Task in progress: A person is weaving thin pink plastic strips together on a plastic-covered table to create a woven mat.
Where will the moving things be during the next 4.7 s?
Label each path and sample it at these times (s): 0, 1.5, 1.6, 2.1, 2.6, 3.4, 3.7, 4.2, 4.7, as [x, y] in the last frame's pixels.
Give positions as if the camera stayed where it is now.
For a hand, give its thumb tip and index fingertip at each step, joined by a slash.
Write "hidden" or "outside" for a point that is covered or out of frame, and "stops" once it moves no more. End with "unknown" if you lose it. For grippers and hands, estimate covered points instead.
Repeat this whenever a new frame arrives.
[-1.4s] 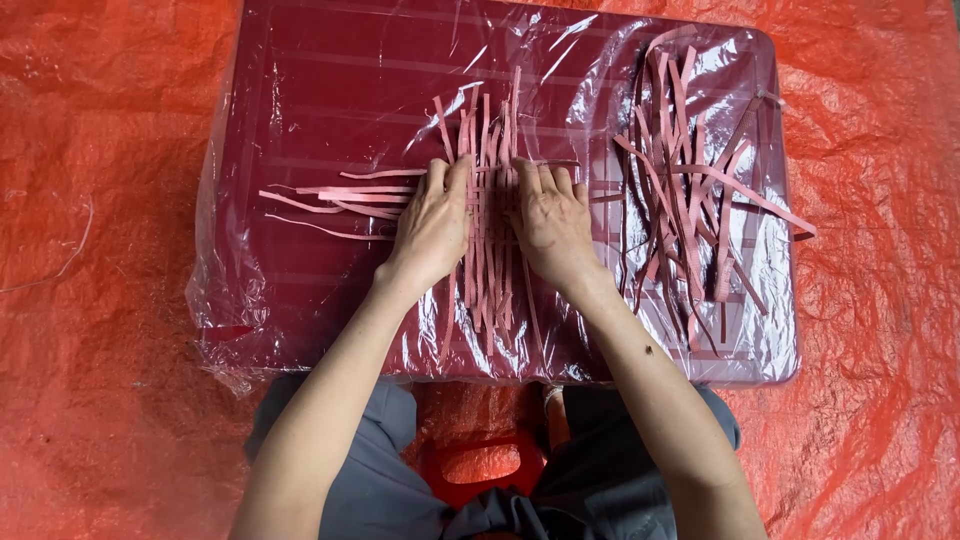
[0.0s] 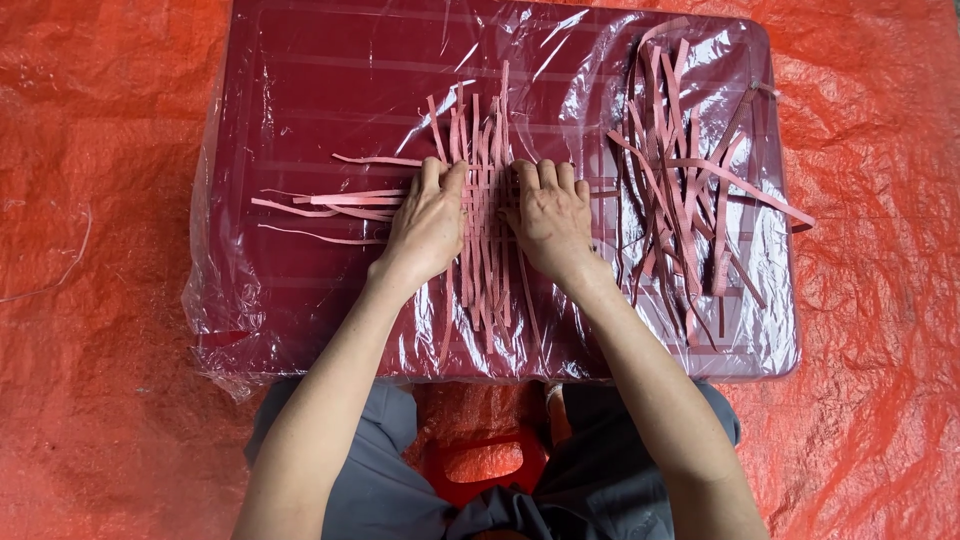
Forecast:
left hand: [448, 223]/[458, 178] [451, 217]/[461, 180] [449, 217]/[460, 181] [446, 214]/[460, 178] [443, 221]/[460, 180] [459, 226]/[469, 182] [319, 185]/[323, 142] [309, 174]/[330, 152] [324, 174]/[348, 155]
right hand: [510, 215]/[521, 169] [520, 208]/[502, 168] [520, 211]/[502, 175] [511, 207]/[496, 175] [510, 206]/[498, 173] [515, 205]/[502, 169] [669, 135]/[668, 126] [645, 209]/[654, 206] [663, 203]/[664, 197]

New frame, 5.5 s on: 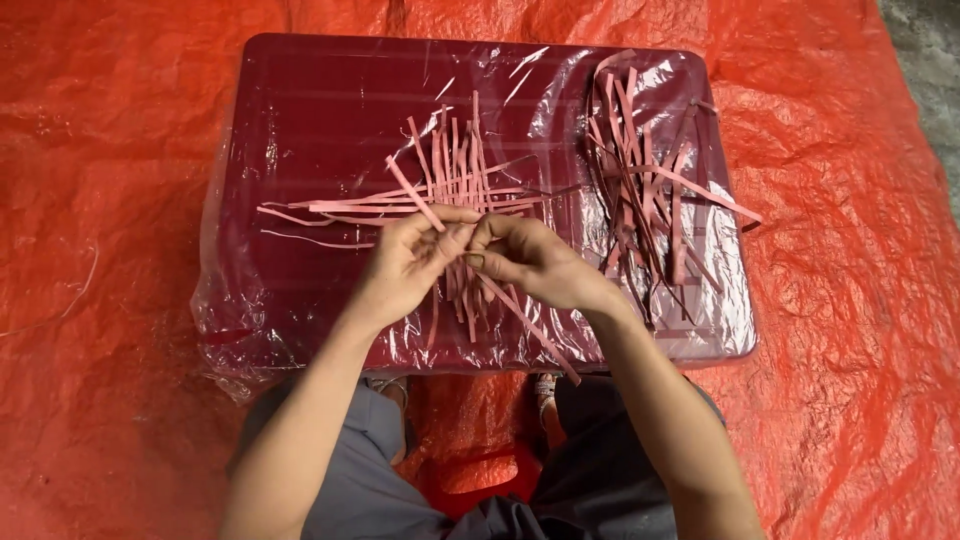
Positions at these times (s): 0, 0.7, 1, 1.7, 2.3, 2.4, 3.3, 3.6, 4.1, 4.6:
pink plastic strip: [477, 270] [411, 181] [417, 116] [402, 157] [438, 186] [443, 197] [449, 210] stops
left hand: [466, 231]/[480, 222] [328, 170]/[359, 165] [424, 200]/[428, 179] [398, 214]/[403, 198] [425, 242]/[420, 203] [437, 246]/[436, 201] [442, 255]/[441, 205] [446, 249]/[445, 200] stops
right hand: [473, 262]/[473, 262] [510, 208]/[501, 215] [508, 198]/[497, 203] [514, 190]/[512, 180] [518, 234]/[519, 234] [517, 268]/[522, 269] [504, 272]/[503, 269] [516, 248]/[506, 218] [509, 255]/[499, 205] [505, 251]/[496, 204]

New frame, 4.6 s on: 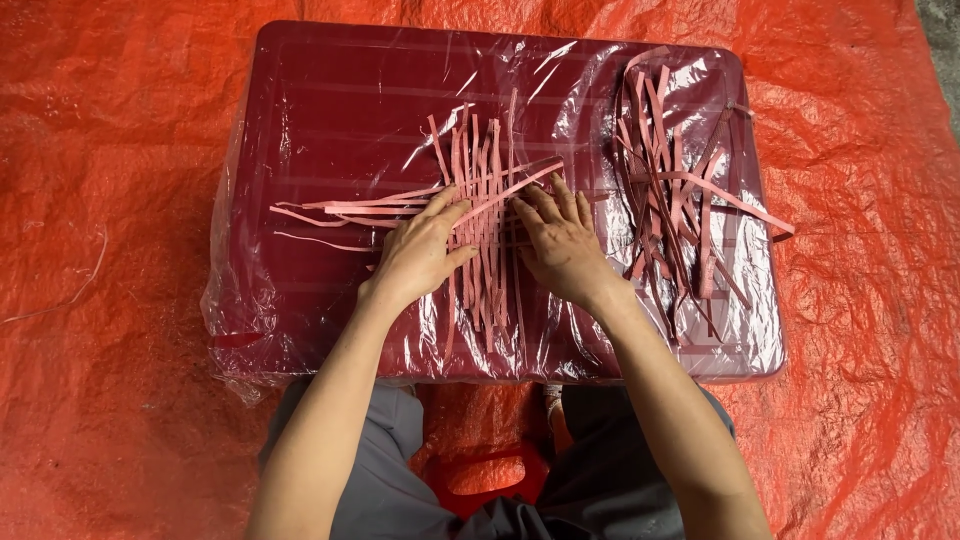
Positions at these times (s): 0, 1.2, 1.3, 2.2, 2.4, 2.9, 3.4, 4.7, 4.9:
pink plastic strip: [471, 214] [441, 149] [457, 200] hidden hidden hidden hidden hidden hidden
left hand: [472, 253]/[465, 209] [420, 212]/[432, 174] [446, 231]/[475, 205] [456, 244]/[463, 223] [481, 243]/[495, 218] [493, 249]/[503, 228] [498, 248]/[503, 223] stops
right hand: [524, 258]/[517, 208] [530, 206]/[527, 187] [514, 224]/[511, 207] [627, 222]/[630, 203] [545, 208]/[540, 184] [528, 191]/[523, 162] [527, 182]/[523, 174] [507, 188]/[494, 176] [503, 189]/[493, 180]

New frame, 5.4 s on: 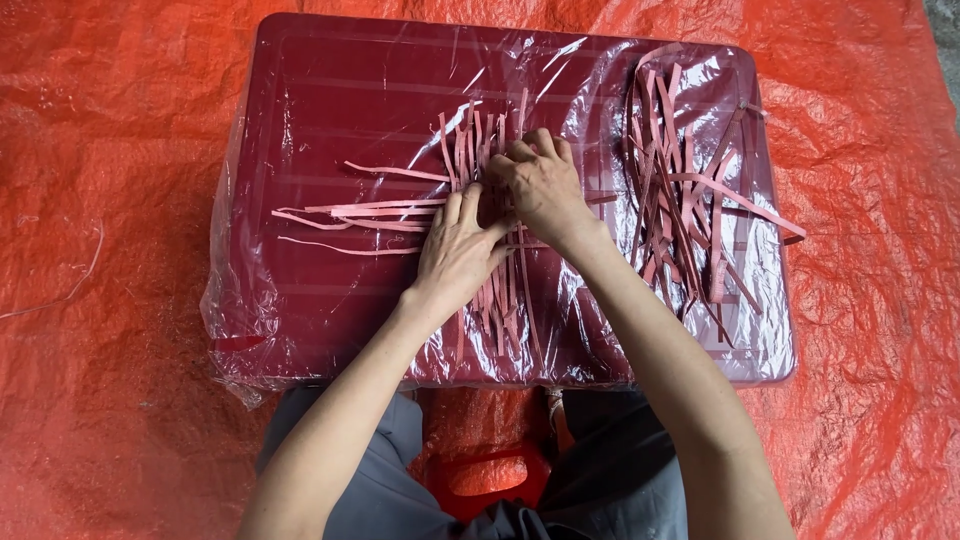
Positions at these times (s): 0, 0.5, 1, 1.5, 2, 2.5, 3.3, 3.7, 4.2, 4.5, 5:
left hand: [505, 250]/[508, 227] [494, 238]/[489, 206] [448, 219]/[446, 175] [450, 222]/[453, 183] [449, 219]/[456, 188] [447, 219]/[460, 191] [444, 223]/[464, 191] [445, 222]/[463, 189] [464, 232]/[468, 192] stops
right hand: [519, 178]/[497, 179] [515, 206]/[498, 188] [490, 227]/[495, 185] [490, 228]/[498, 189] [490, 221]/[495, 186] [496, 225]/[497, 189] [491, 227]/[496, 188] [489, 231]/[496, 189] [521, 201]/[523, 158] [529, 205]/[529, 161] [528, 204]/[524, 171]

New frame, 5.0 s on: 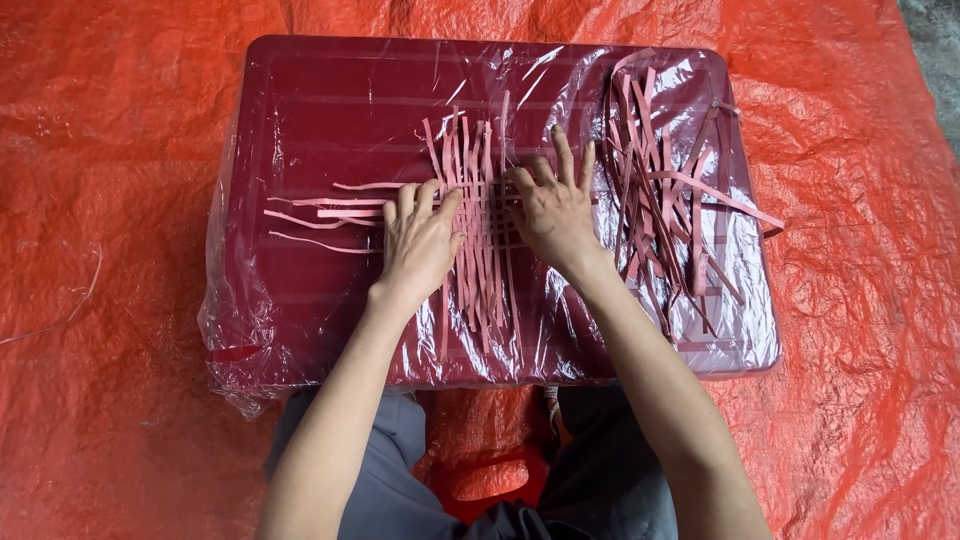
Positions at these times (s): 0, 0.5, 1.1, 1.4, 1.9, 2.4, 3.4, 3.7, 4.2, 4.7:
right hand: [515, 211]/[510, 178] [483, 214]/[479, 188] [504, 216]/[485, 188] [504, 216]/[485, 191] [506, 215]/[485, 195] [506, 223]/[485, 190] [516, 232]/[482, 179] [515, 232]/[482, 177] [508, 234]/[484, 174] [508, 229]/[497, 170]

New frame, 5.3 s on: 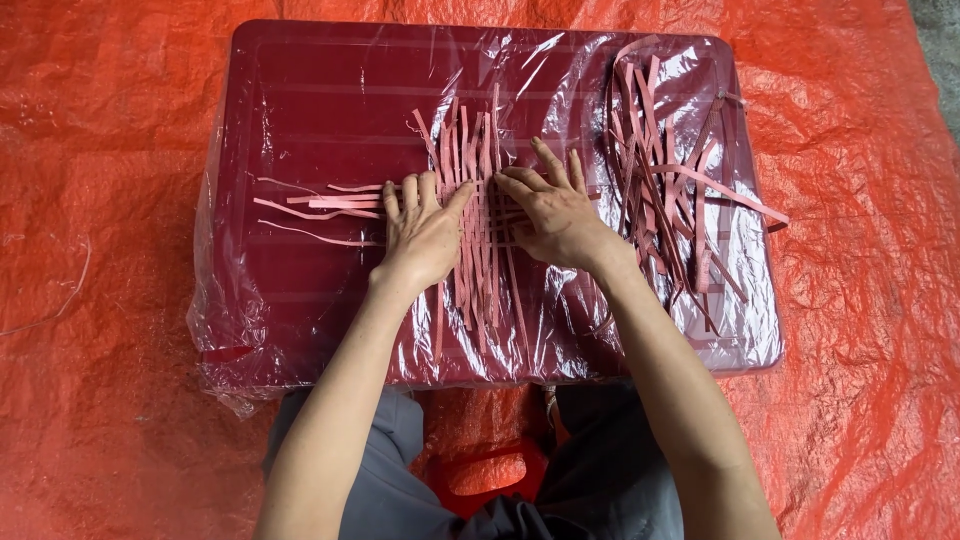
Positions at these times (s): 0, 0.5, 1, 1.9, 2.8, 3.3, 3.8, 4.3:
pink plastic strip: hidden hidden hidden hidden [622, 219] [605, 183] [458, 210] [349, 268]
left hand: [452, 240]/[466, 188] [454, 237]/[465, 190] [452, 233]/[462, 190] [386, 189]/[399, 180] [363, 193]/[377, 186] [463, 229]/[480, 206] [407, 240]/[419, 231] [470, 256]/[478, 248]
right hand: [516, 236]/[495, 178] [513, 236]/[491, 180] [513, 238]/[493, 185] [626, 235]/[644, 232] [594, 241]/[613, 240] [598, 190]/[593, 201] [507, 199]/[499, 208] [492, 238]/[473, 208]

